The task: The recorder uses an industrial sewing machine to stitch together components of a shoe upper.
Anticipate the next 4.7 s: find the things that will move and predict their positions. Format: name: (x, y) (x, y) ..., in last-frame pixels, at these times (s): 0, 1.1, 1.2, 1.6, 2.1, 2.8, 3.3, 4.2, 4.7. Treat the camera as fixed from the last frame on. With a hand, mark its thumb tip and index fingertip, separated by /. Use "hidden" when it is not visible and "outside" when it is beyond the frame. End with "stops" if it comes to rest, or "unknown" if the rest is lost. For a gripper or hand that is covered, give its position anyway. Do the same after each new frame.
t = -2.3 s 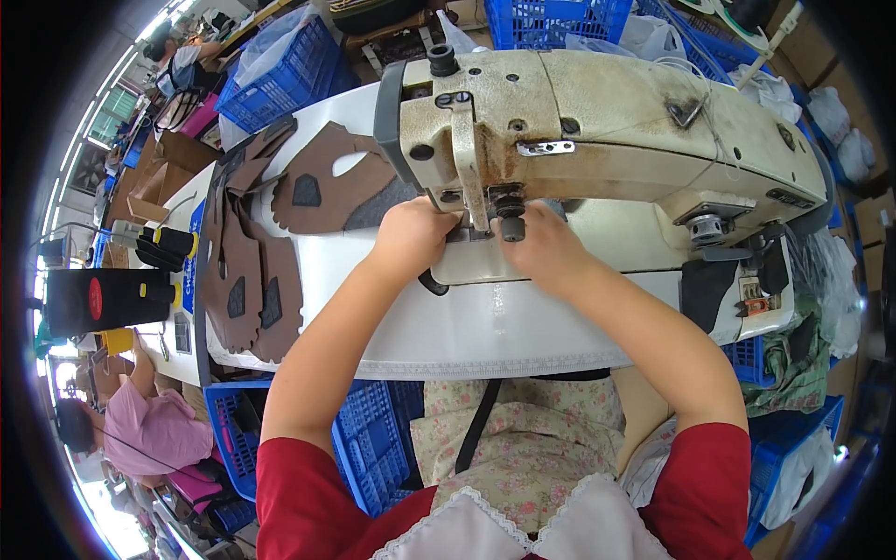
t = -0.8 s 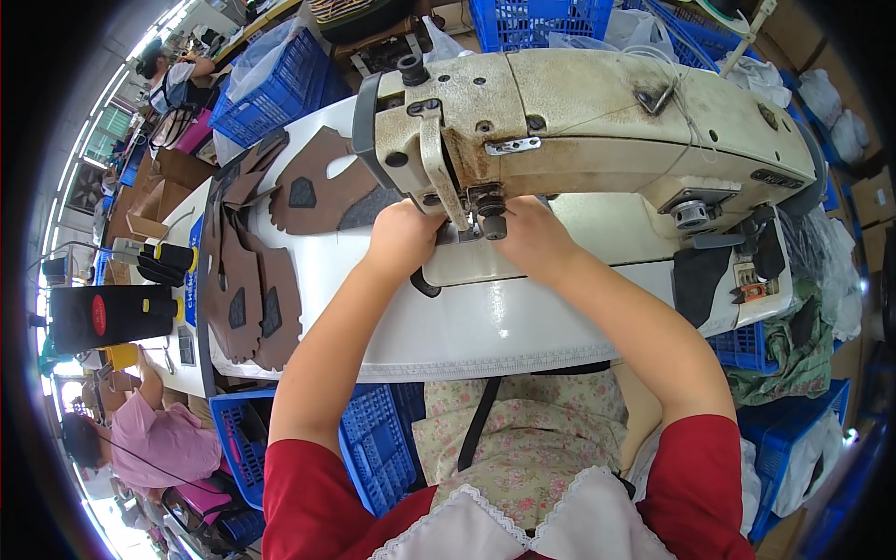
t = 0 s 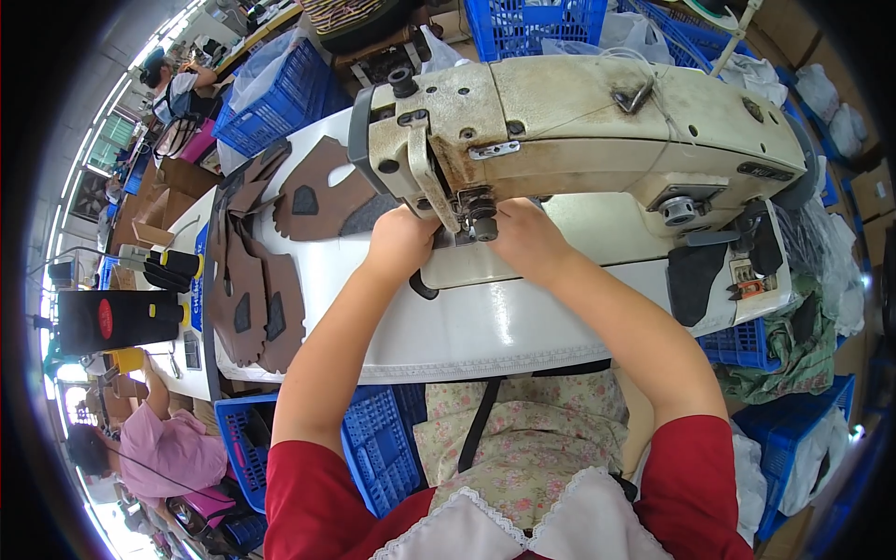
brown shoe upper with dark patches: (353, 190) (348, 194) (351, 193) (340, 201) (335, 206) (357, 181) (374, 172) (378, 162) (364, 149)
orange-handled thread snips: (748, 287) (748, 287) (748, 287) (748, 287) (740, 294) (597, 368) (410, 266) (452, 291) (425, 290)
grey sewing machine handwheel: (804, 174) (788, 158) (791, 158) (806, 165) stops
left hand: (424, 229)/(437, 221) (418, 232)/(433, 221) (420, 231)/(434, 221) (403, 237)/(417, 222) (406, 219)/(423, 194) (421, 218)/(426, 207) (434, 210)/(441, 178) (433, 203)/(444, 177) (420, 168)/(422, 149)
right hand: (495, 240)/(490, 230) (800, 117)/(798, 143) (790, 103)/(796, 130) (821, 174)/(811, 180) (739, 305)/(735, 286) (591, 343)/(573, 328) (388, 251)/(451, 188) (441, 273)/(442, 230) (419, 293)/(419, 276)

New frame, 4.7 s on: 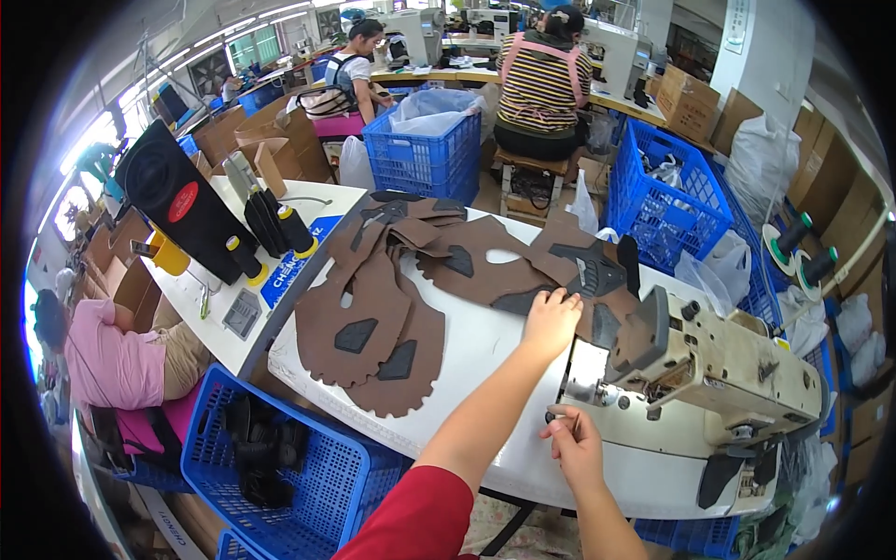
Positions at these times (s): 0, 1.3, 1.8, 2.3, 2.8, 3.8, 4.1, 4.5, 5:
brown shoe upper with dark patches: (535, 272) (535, 272) (529, 274) (600, 216) (520, 233) (485, 433) (493, 437) (496, 450) (498, 465)
orange-handled thread snips: (570, 427) (574, 365) (561, 431) (557, 458) (567, 484) (667, 504) (682, 517) (715, 506) (700, 513)
left hand: (572, 318)/(578, 302) (557, 317)/(575, 299) (559, 320)/(575, 297) (598, 208)/(594, 202) (489, 86)/(478, 68) (382, 482)/(429, 438) (390, 488)/(432, 446) (406, 487)/(459, 456) (427, 494)/(481, 463)
right hand: (549, 424)/(549, 409) (597, 348)/(579, 350) (583, 401)/(553, 408) (566, 436)/(524, 452) (573, 485)/(544, 464) (632, 530)/(672, 466) (641, 540)/(683, 480) (695, 519)/(719, 466) (675, 525)/(702, 484)

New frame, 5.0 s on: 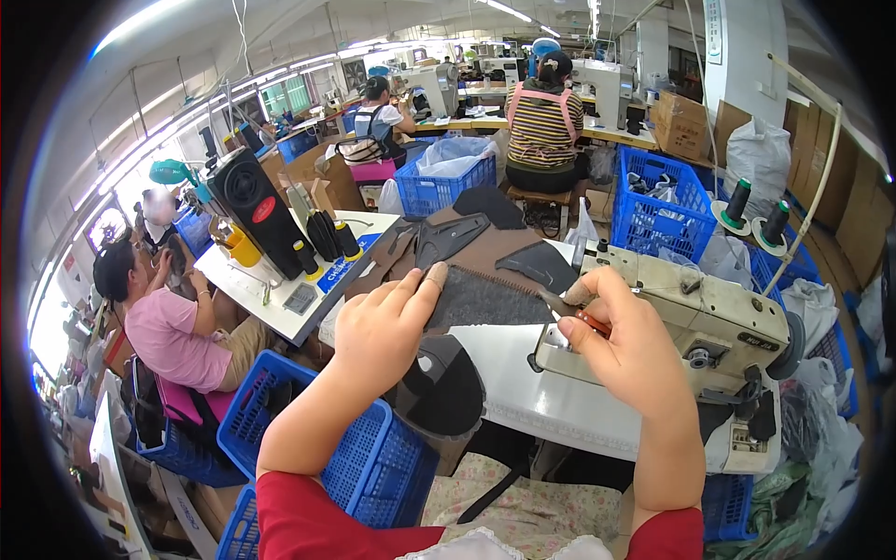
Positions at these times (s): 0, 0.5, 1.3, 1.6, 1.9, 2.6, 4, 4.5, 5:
brown shoe upper with dark patches: (451, 280) (400, 291) (265, 406) (189, 517) hidden hidden hidden hidden hidden
orange-handled thread snips: (577, 314) (482, 391) (519, 426) (496, 436) (517, 436) (663, 463) (748, 445) stops
brown shoe upper with dark patches: (394, 279) (394, 279) (394, 279) (394, 279) (394, 279) (408, 275) (457, 317) (471, 340) (499, 361)
dark grey fabric patch: (714, 419) (714, 419) (714, 419) (714, 419) (714, 419) (714, 419) (694, 433) (714, 431) (541, 438)
left hand: (418, 307)/(439, 267) (383, 224)/(389, 203) (193, 358)/(186, 344) (158, 484)/(153, 469) (293, 461)/(271, 444) (402, 291)/(388, 270) (455, 393)/(431, 360) (459, 395)/(454, 378) (506, 438)/(507, 421)
right hand: (563, 326)/(578, 300) (470, 403)/(477, 371) (512, 438)/(522, 412) (484, 446)/(493, 423) (506, 445)/(516, 424) (658, 469)/(662, 455) (692, 435)/(718, 427) (723, 437)/(727, 422) (544, 457)/(554, 431)

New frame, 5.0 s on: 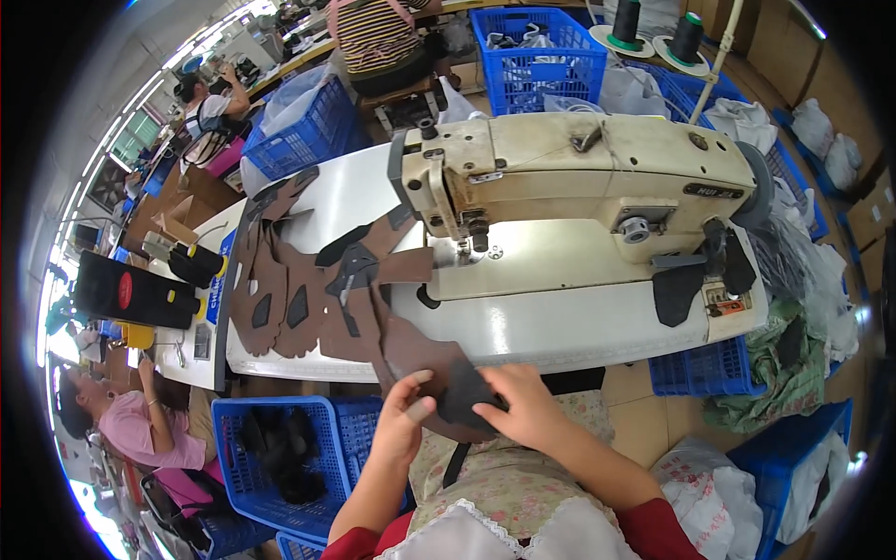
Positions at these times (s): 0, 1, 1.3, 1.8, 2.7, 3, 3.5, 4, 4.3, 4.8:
brown shoe upper with dark patches: (381, 322) (442, 364) (443, 366) (451, 341) (445, 336) (445, 337) (448, 338) (447, 334) stops
dark grey fabric patch: (468, 392) (524, 366) (456, 327) (444, 296) (446, 291) (449, 281) (452, 277) (450, 269) stops
left hand: (432, 402)/(429, 378) (510, 366)/(513, 360) (448, 322)/(449, 312) (451, 300)/(442, 276) (445, 289)/(441, 274) (445, 305)/(453, 277) (443, 304)/(457, 280) (439, 297)/(452, 272) stops
right hand: (482, 409)/(480, 375) (495, 304)/(507, 296) (486, 336)/(501, 286) (489, 318)/(511, 271) (480, 318)/(500, 269) (482, 318)/(501, 270) (483, 318)/(502, 271) (479, 307)/(498, 270) (479, 304)/(496, 260) (479, 303)/(497, 261)

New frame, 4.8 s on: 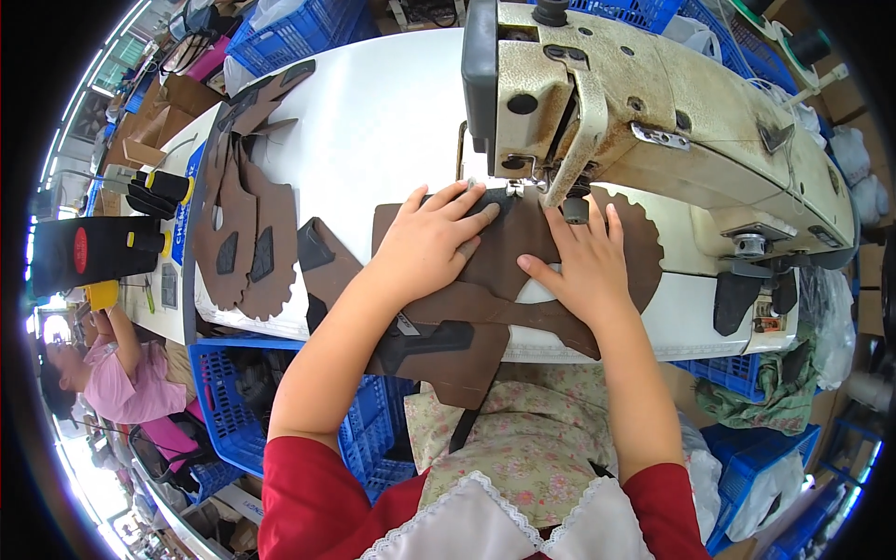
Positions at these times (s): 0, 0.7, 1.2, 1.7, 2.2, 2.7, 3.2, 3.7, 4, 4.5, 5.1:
brown shoe upper with dark patches: (476, 288) (478, 291) (477, 290) (479, 294) (486, 288) (488, 285) (498, 283) (503, 280) (511, 280) (531, 269) (523, 273)
dark grey fabric patch: (490, 207) (490, 203) (490, 201) (486, 205) (487, 202) (477, 202) (475, 194) (479, 192) (477, 191) (481, 188) (479, 198)
left hand: (472, 239)/(491, 208) (469, 239)/(491, 207) (469, 237)/(490, 205) (466, 253)/(488, 220) (464, 259)/(491, 217) (448, 258)/(485, 222) (473, 252)/(496, 215) (465, 254)/(494, 224) (475, 253)/(500, 220) (499, 242)/(509, 212) (504, 256)/(506, 232)
right hand: (521, 260)/(551, 207) (519, 259)/(549, 206) (519, 258)/(547, 203) (522, 258)/(551, 205) (531, 248)/(555, 189) (517, 268)/(541, 215) (532, 252)/(547, 195) (535, 262)/(537, 219) (546, 252)/(544, 213) (565, 229)/(551, 194) (527, 257)/(531, 248)

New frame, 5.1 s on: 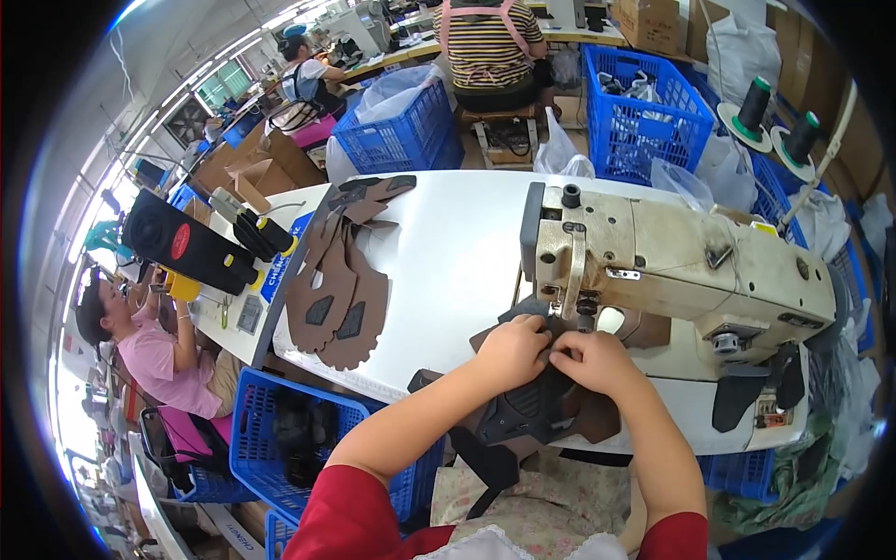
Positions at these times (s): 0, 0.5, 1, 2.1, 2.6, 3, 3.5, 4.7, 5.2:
right hand: (557, 358)/(561, 352) (561, 399)/(567, 354) (565, 403)/(572, 364) (573, 386)/(576, 349) (576, 386)/(578, 350) (570, 398)/(574, 362) stops

